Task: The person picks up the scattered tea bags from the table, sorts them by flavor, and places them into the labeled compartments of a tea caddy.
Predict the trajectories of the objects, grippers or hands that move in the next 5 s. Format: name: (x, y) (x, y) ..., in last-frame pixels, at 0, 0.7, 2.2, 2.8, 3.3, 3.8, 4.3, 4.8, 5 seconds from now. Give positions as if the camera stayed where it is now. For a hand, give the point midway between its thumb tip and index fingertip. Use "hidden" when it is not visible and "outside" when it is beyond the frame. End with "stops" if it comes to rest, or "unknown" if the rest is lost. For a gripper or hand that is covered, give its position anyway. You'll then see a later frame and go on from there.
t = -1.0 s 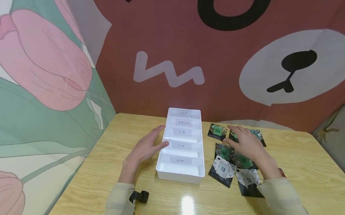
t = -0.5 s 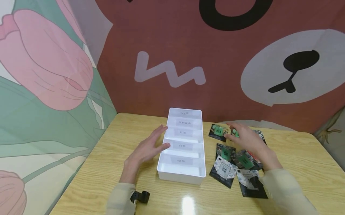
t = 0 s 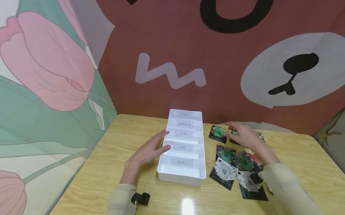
green and black tea bag packet: (218, 133) (218, 133) (218, 133) (218, 134) (218, 133) (217, 130) (216, 125) (217, 120) (216, 118)
right hand: (225, 129) (224, 127) (226, 130) (227, 132) (228, 133) (228, 127) (227, 122) (227, 119) (227, 117)

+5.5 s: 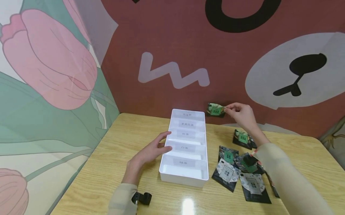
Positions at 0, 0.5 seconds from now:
green and black tea bag packet: (216, 110) (207, 107)
right hand: (226, 110) (218, 105)

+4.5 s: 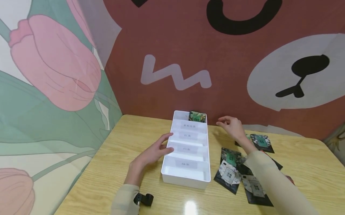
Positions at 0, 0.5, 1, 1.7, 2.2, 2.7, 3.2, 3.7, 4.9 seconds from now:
right hand: (219, 122) (226, 126) (238, 125) (249, 130) (251, 137) (246, 138) stops

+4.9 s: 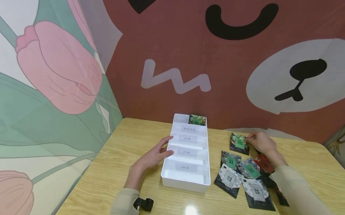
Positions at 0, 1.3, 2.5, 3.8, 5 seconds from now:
green and black tea bag packet: (239, 143) (230, 128) (210, 113) (198, 120) (198, 120)
right hand: (247, 141) (244, 126) (223, 110) (207, 118) (225, 126)

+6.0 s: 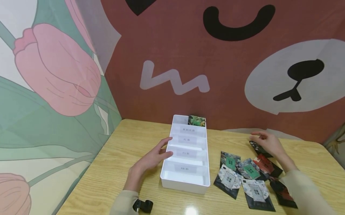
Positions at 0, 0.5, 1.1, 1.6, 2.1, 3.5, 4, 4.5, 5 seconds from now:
teal and black tea bag packet: (259, 149) (259, 149) (259, 149) (259, 149) (261, 148) (262, 148) (261, 145) (257, 138) (249, 129)
right hand: (252, 135) (264, 139) (272, 143) (271, 143) (269, 143) (271, 147) (269, 143) (265, 135) (259, 127)

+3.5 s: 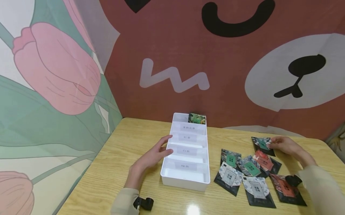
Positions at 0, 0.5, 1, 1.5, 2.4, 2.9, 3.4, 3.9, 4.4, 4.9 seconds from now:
teal and black tea bag packet: (263, 146) (261, 142) (258, 136) (249, 126) (228, 120) (214, 117) (200, 118) (194, 122) (195, 126) (195, 129)
right hand: (272, 145) (270, 140) (266, 133) (259, 125) (237, 120) (222, 117) (208, 117) (201, 121) (203, 125) (203, 126)

